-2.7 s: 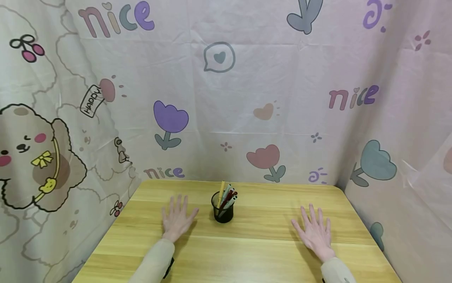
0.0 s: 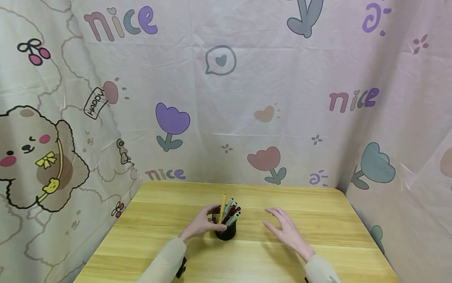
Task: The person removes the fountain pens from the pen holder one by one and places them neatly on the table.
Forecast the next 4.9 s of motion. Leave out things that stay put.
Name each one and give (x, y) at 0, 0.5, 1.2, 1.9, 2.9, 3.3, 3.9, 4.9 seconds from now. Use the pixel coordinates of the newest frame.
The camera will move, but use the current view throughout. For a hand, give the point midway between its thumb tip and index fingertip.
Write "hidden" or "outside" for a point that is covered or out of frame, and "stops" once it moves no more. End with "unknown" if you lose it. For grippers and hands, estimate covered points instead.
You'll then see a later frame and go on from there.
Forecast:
mint green fountain pen: hidden hidden (233, 224) (232, 224) (237, 221) (241, 215) (251, 207) (264, 215)
right hand: (262, 218) (241, 221) (232, 225) (232, 225) (242, 217) (251, 212) (263, 206) (268, 210)

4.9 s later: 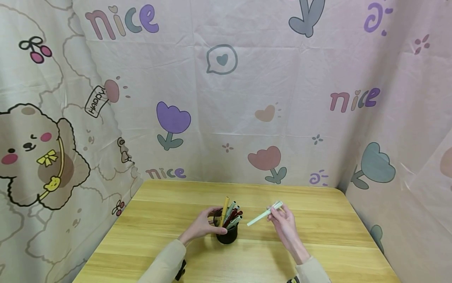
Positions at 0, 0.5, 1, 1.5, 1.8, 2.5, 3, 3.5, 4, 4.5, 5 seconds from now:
mint green fountain pen: (265, 215) (266, 221) (269, 230) (269, 232) (269, 235) (266, 238) (265, 240) (262, 239) stops
right hand: (269, 209) (266, 217) (268, 221) (267, 224) (266, 227) (261, 230) (260, 230) (258, 229) stops

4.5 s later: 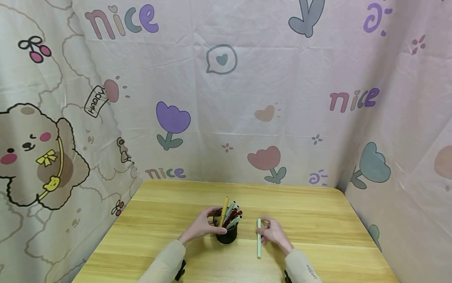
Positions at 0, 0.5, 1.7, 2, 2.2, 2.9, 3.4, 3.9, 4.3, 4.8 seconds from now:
right hand: (255, 228) (255, 228) (255, 222) (249, 221) (244, 221) (233, 222) (231, 221) (233, 221) (236, 219) (244, 215)

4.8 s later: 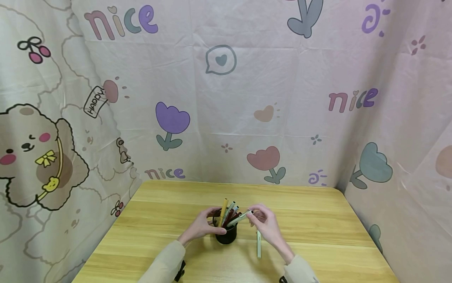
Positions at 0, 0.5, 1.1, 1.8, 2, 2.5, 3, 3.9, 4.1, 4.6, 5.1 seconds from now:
mint green fountain pen: (240, 219) (246, 215) (257, 211) (266, 213) (268, 213) (274, 220) (273, 226) (270, 235) (269, 236) (267, 238) (266, 240)
right hand: (243, 215) (253, 210) (267, 205) (272, 207) (270, 211) (273, 210) (271, 214) (265, 226) (264, 227) (263, 230) (261, 232)

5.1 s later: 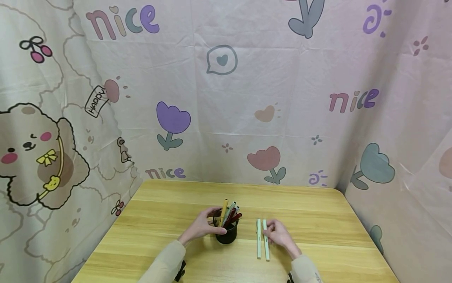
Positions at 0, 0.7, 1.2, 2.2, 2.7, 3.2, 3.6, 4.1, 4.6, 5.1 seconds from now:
right hand: (261, 232) (261, 231) (261, 232) (261, 230) (258, 223) (239, 221) (232, 220) (230, 220) (232, 219) (235, 216)

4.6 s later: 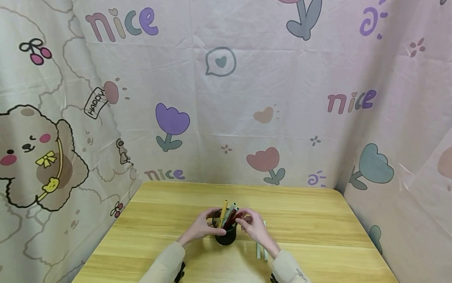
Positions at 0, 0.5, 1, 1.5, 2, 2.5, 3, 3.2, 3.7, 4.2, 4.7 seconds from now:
dark red fountain pen: (232, 221) (234, 219) (238, 217) (242, 215) (252, 208) (262, 208) (272, 209) (274, 213) (280, 219) (279, 226) (277, 233)
right hand: (232, 220) (234, 217) (240, 213) (246, 210) (256, 205) (268, 202) (269, 207) (270, 210) (275, 213) (273, 220) (270, 227)

